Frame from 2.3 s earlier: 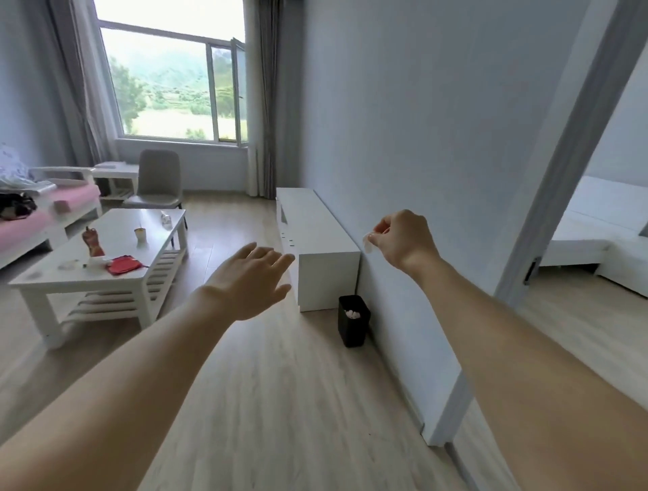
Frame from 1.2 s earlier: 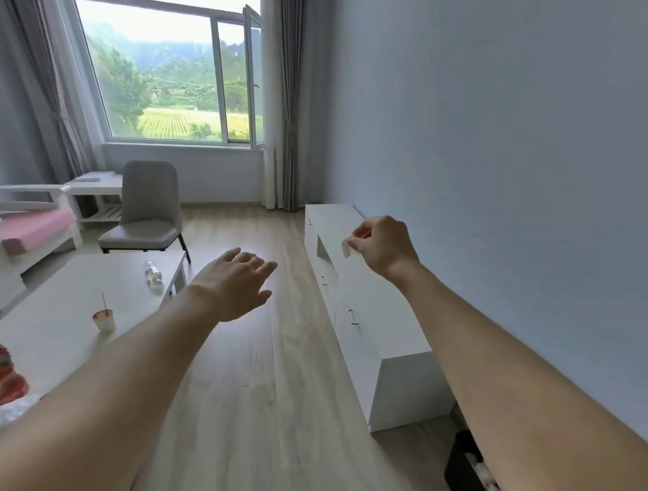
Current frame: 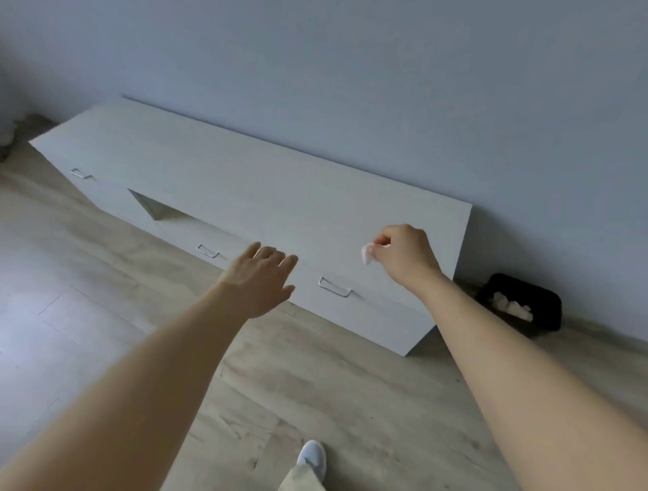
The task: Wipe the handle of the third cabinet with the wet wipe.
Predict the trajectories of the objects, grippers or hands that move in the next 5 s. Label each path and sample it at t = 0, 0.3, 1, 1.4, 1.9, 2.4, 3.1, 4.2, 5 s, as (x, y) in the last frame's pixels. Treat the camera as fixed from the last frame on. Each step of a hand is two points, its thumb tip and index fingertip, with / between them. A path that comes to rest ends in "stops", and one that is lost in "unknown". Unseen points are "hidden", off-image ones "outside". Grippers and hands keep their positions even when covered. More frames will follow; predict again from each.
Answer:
crumpled white wet wipe: (367, 253) (368, 257) (355, 303) (353, 300) (351, 298) (348, 296) (344, 297) stops
left hand: (298, 281)/(297, 251) (302, 274)/(307, 254) (310, 292)/(319, 279) (322, 285)/(322, 278) (323, 288)/(321, 279) (327, 285)/(321, 278) (328, 286)/(322, 279) (327, 286)/(322, 278) (325, 286)/(318, 273)
right hand: (373, 248)/(373, 252) (370, 255)/(370, 256) (357, 302)/(354, 305) (353, 293)/(353, 295) (353, 296)/(353, 298) (347, 293)/(350, 290) (345, 299)/(346, 295) stops

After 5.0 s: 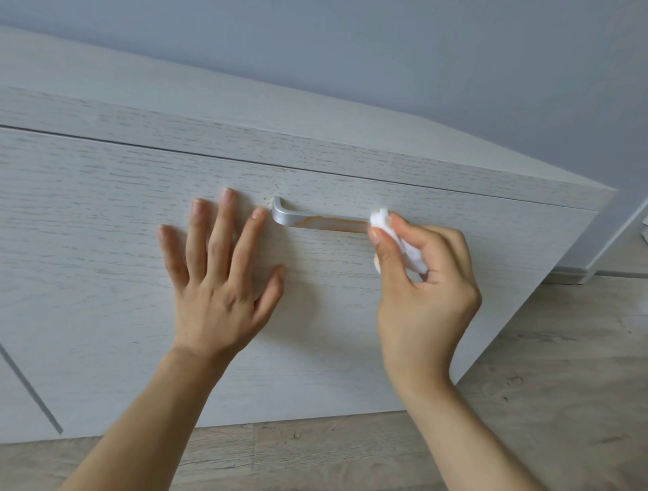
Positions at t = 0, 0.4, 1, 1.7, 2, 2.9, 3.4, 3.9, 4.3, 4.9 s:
crumpled white wet wipe: (393, 239) (386, 240) (361, 235) (370, 228) (350, 234) (340, 232) (315, 232) (273, 217) (342, 230) (390, 237)
left hand: (277, 255)/(251, 201) (278, 253)/(229, 197) (274, 257)/(231, 199) (280, 258)/(233, 199) (280, 258)/(233, 199) (262, 270)/(212, 212) (262, 270)/(212, 213) (262, 271)/(214, 213) (261, 271)/(212, 212) (256, 276)/(210, 214)
right hand: (383, 228)/(391, 214) (375, 222)/(381, 213) (357, 228)/(365, 217) (361, 228)/(372, 210) (343, 226)/(352, 212) (336, 230)/(347, 214) (307, 224)/(318, 212) (276, 210)/(274, 208) (332, 224)/(339, 215) (402, 226)/(387, 213)

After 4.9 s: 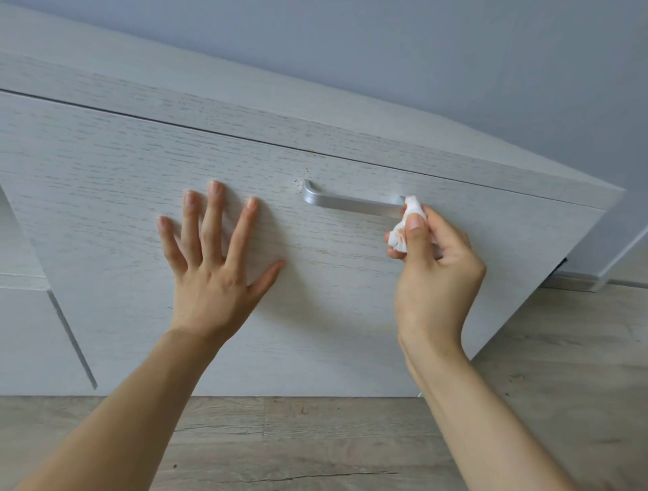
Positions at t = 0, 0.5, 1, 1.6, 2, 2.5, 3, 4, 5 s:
crumpled white wet wipe: (407, 222) (294, 220) (33, 285) outside outside outside outside outside outside
left hand: (281, 253)/(245, 194) (188, 307)/(182, 250) outside outside outside outside outside outside outside
right hand: (419, 212)/(405, 199) (289, 210)/(287, 193) outside/(7, 275) outside outside outside outside outside outside

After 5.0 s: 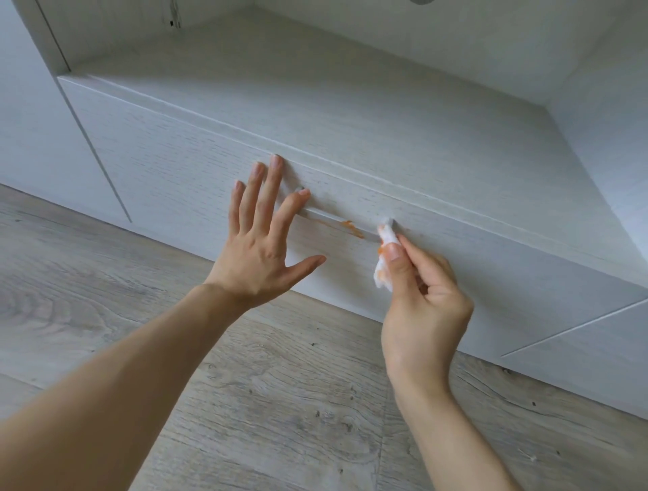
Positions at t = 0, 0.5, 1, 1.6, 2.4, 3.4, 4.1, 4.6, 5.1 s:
crumpled white wet wipe: (386, 253) (371, 237) (356, 231) (364, 234) (348, 227) (332, 224) (329, 223) (316, 216) (328, 221)
left hand: (326, 248)/(305, 183) (316, 244)/(293, 171) (318, 244)/(291, 169) (319, 245)/(291, 171) (311, 240)/(289, 167) (311, 235)/(282, 160) (305, 234)/(280, 162) (309, 232)/(281, 162) (303, 233)/(279, 165)
right hand: (394, 242)/(398, 223) (375, 242)/(378, 225) (357, 228)/(356, 215) (360, 222)/(362, 218) (349, 219)/(350, 212) (329, 206)/(330, 206) (329, 210)/(333, 201) (314, 205)/(319, 199) (325, 210)/(328, 201)

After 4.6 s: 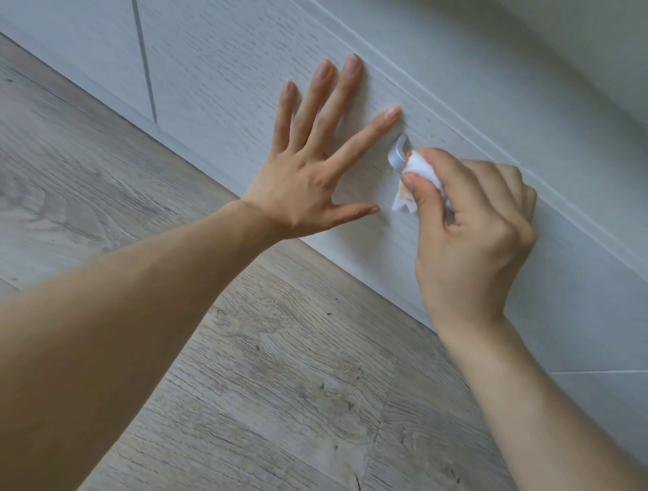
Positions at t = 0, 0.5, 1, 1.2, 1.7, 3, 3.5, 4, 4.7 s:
crumpled white wet wipe: (418, 179) (432, 189) (422, 173) (411, 169) (406, 164) (402, 156) (414, 181) (514, 233) (424, 247)
left hand: (381, 195)/(377, 98) (375, 194)/(374, 101) (379, 193)/(361, 87) (376, 193)/(362, 88) (376, 193)/(363, 90) (373, 187)/(362, 91) (366, 190)/(360, 91) (371, 196)/(363, 89) (368, 207)/(369, 99)
right hand: (425, 164)/(427, 159) (436, 175)/(438, 165) (422, 159)/(425, 152) (403, 150)/(410, 144) (397, 142)/(410, 154) (386, 140)/(395, 131) (404, 149)/(408, 149) (513, 222)/(505, 222) (419, 240)/(429, 225)

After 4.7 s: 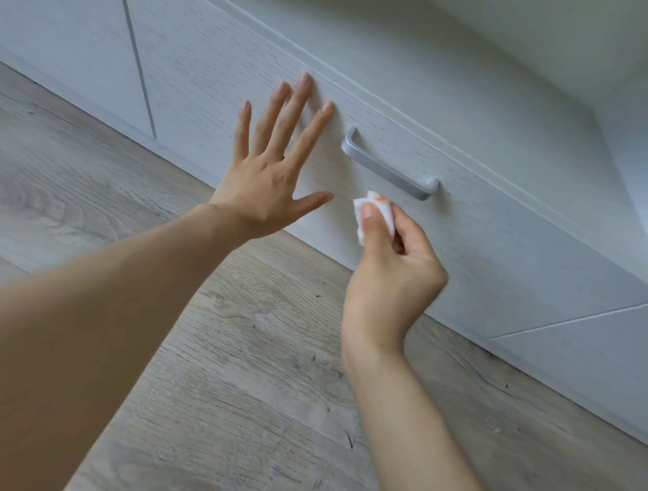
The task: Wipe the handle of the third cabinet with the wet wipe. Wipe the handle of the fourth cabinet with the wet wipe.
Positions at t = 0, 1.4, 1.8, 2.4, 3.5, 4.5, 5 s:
crumpled white wet wipe: (374, 214) hidden hidden hidden hidden hidden outside

